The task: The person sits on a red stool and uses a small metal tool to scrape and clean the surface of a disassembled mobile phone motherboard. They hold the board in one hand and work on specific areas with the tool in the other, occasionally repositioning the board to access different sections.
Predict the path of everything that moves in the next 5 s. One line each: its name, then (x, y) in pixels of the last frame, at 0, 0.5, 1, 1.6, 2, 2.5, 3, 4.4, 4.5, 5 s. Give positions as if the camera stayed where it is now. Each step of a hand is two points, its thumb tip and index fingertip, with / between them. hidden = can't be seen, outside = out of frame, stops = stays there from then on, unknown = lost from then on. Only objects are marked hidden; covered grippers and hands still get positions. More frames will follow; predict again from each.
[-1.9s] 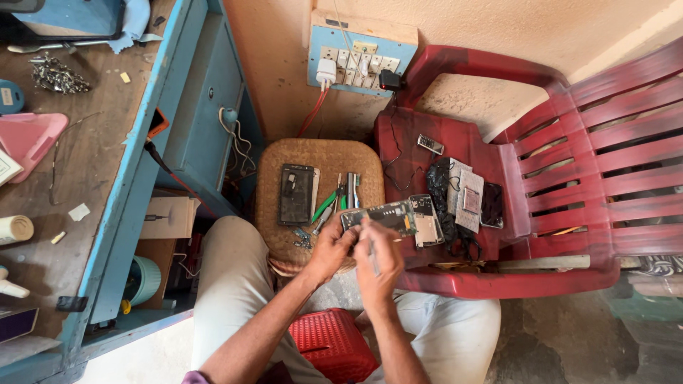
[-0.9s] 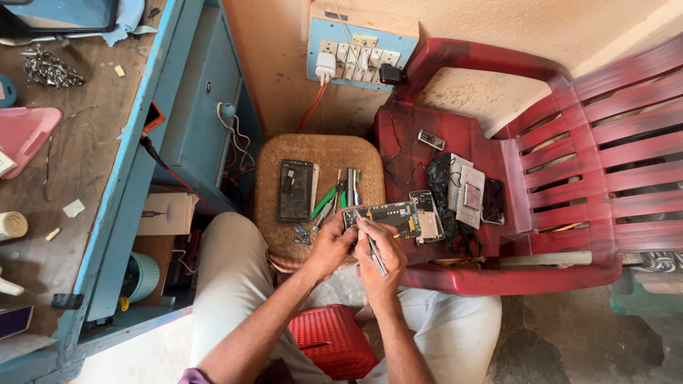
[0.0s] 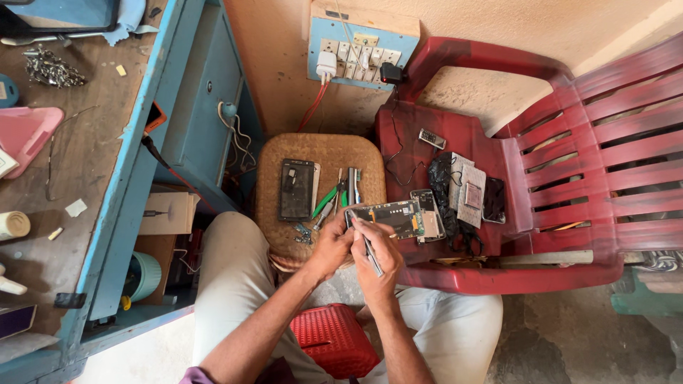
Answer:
black phone frame with circuit board: (383, 221) (381, 220) (381, 220) (383, 222) (382, 221) (382, 221) (382, 221) (381, 227) (381, 229) (365, 254)
slim metal scraping tool: (368, 249) (374, 245) (386, 244) (383, 245) (380, 245) (379, 245) (370, 246) (367, 246) (368, 246) (379, 245)
right hand: (357, 234)/(357, 222) (364, 232)/(365, 220) (379, 230)/(380, 219) (374, 231)/(375, 219) (368, 232)/(368, 220) (369, 234)/(368, 219) (362, 234)/(363, 220) (357, 236)/(354, 223) (357, 236)/(355, 222) (367, 237)/(365, 223)

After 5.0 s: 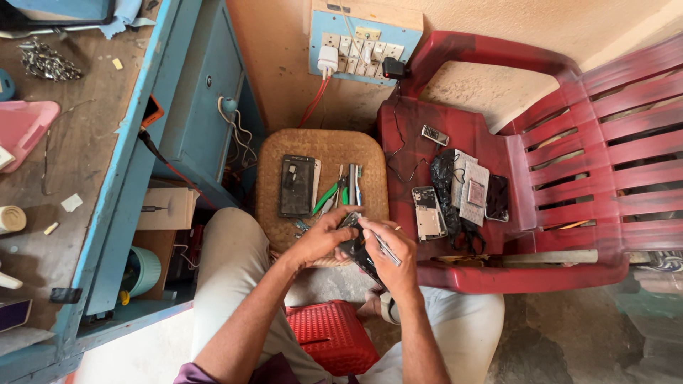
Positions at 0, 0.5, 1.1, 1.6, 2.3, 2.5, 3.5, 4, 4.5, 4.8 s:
black phone frame with circuit board: (365, 250) (370, 247) (367, 248) (368, 247) (367, 245) (367, 245) (375, 260) (380, 261) (375, 249) (375, 248)
slim metal scraping tool: (379, 241) (387, 239) (380, 241) (385, 239) (371, 247) (376, 245) (396, 241) (397, 238) (410, 238) (401, 242)
left hand: (355, 233)/(364, 211) (356, 223)/(365, 216) (355, 220)/(363, 210) (353, 221)/(361, 213) (355, 224)/(361, 212) (355, 224)/(362, 213) (362, 221)/(369, 215) (351, 211)/(350, 226) (365, 231)/(372, 230) (366, 232)/(373, 227)
right hand: (367, 233)/(365, 218) (379, 228)/(379, 214) (372, 230)/(373, 215) (375, 226)/(376, 213) (362, 234)/(361, 221) (361, 234)/(359, 220) (383, 232)/(379, 221) (387, 229)/(386, 219) (402, 228)/(402, 217) (394, 229)/(395, 216)

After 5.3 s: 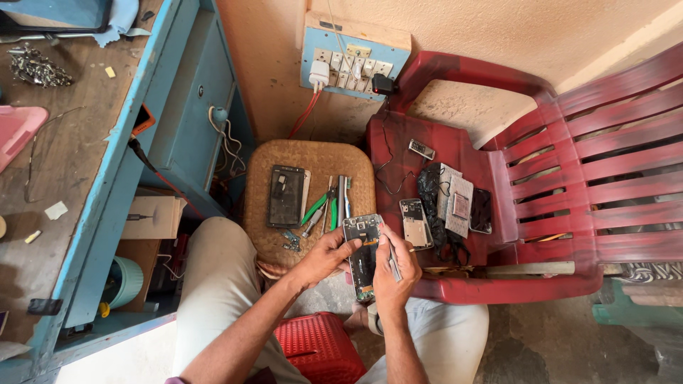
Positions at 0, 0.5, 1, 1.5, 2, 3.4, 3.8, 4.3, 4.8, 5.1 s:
black phone frame with circuit board: (366, 258) (366, 259) (365, 257) (365, 255) (359, 264) (359, 238) stops
slim metal scraping tool: (391, 253) (382, 252) (381, 251) (360, 257) (365, 255) (395, 252) (398, 252) (390, 249) (388, 252) (380, 252)
left hand: (358, 242)/(365, 236) (358, 243)/(366, 238) (356, 243)/(363, 238) (356, 243)/(360, 244) (351, 249)/(358, 246) (344, 231)/(355, 227) (343, 234)/(352, 218) (343, 235)/(352, 218) (341, 236)/(349, 220) (340, 234)/(347, 224)
right hand: (383, 239)/(385, 226) (375, 239)/(374, 226) (374, 239)/(376, 224) (355, 247)/(355, 232) (354, 248)/(352, 233) (391, 241)/(395, 228) (393, 238)/(397, 226) (385, 241)/(388, 226) (380, 240)/(383, 226) (370, 239)/(372, 226)

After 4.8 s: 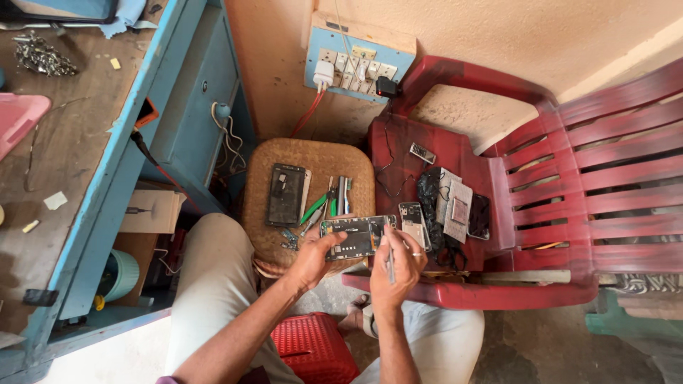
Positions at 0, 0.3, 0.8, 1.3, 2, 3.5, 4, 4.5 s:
slim metal scraping tool: (388, 252) (381, 252) (349, 256) (347, 256) (376, 253) (355, 253) (377, 248) (372, 249)
left hand: (341, 234)/(350, 219) (340, 233)/(347, 222) (340, 235)/(349, 233) (340, 236)/(348, 236) (342, 232)/(349, 226) stops
right hand: (380, 240)/(384, 226) (370, 239)/(373, 225) (340, 243)/(341, 229) (335, 244)/(336, 231) (368, 239)/(370, 226) (342, 238)/(345, 227) (367, 235)/(370, 223) (364, 235)/(365, 226)

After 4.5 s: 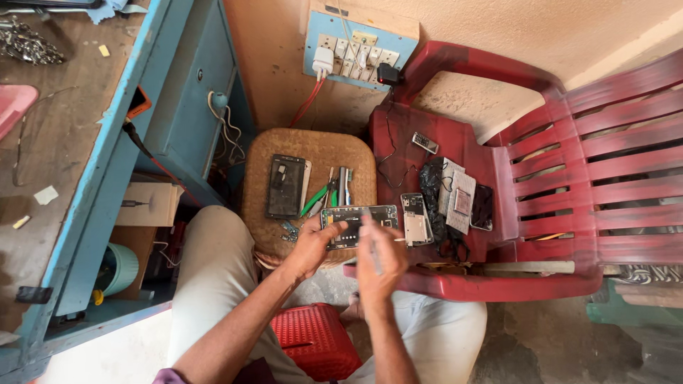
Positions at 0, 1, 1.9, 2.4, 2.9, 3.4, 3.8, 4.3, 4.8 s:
black phone frame with circuit board: (360, 227) (360, 229) (358, 227) (355, 224) (361, 224) (364, 233) (351, 249) (356, 246) (355, 255)
slim metal scraping tool: (372, 243) (402, 244) (391, 242) (366, 241) (346, 248) (357, 248) (366, 247) (374, 244) (372, 246)
left hand: (342, 225)/(349, 219) (341, 226)/(348, 218) (341, 226)/(347, 219) (339, 223)/(344, 217) (340, 228)/(346, 226) (342, 235)/(350, 227) (344, 242)/(352, 234) (351, 228)/(359, 221) (349, 227)/(357, 226)
right hand: (364, 229)/(364, 219) (397, 227)/(402, 216) (380, 227)/(386, 215) (360, 231)/(364, 221) (335, 234)/(337, 225) (343, 235)/(343, 223) (350, 239)/(348, 227) (363, 231)/(365, 218) (361, 236)/(361, 223)

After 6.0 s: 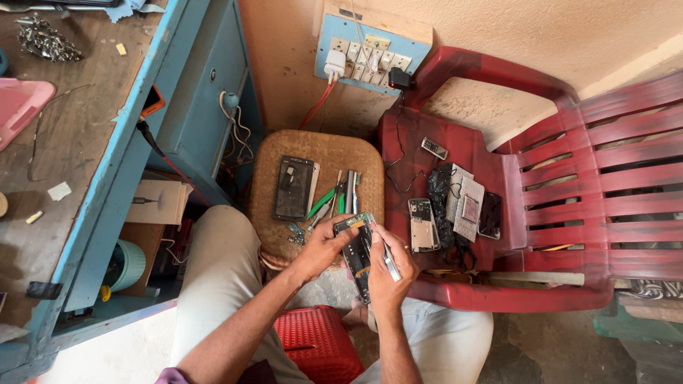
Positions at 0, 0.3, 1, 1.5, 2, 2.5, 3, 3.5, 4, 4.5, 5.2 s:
black phone frame with circuit board: (363, 258) (363, 259) (360, 258) (361, 259) (360, 257) (361, 258) (364, 258) (360, 255) (358, 254) (349, 267) (344, 263)
slim metal scraping tool: (386, 253) (385, 252) (383, 252) (377, 253) (374, 254) (378, 253) (379, 252) (362, 254) (359, 254) (370, 250) (387, 255)
left hand: (354, 231)/(363, 224) (356, 232)/(364, 226) (355, 233)/(363, 226) (355, 233)/(363, 228) (355, 232)/(363, 229) (355, 233)/(361, 225) (360, 246)/(364, 232) (357, 241)/(360, 233) (357, 242)/(361, 234) (353, 248)/(359, 236) (352, 261)/(367, 231)
right hand: (377, 236)/(380, 226) (377, 236)/(378, 226) (374, 236)/(376, 224) (367, 239)/(368, 227) (364, 239)/(363, 227) (367, 238)/(367, 225) (370, 238)/(370, 226) (353, 243)/(353, 229) (349, 245)/(348, 232) (358, 242)/(358, 229) (374, 244)/(374, 232)

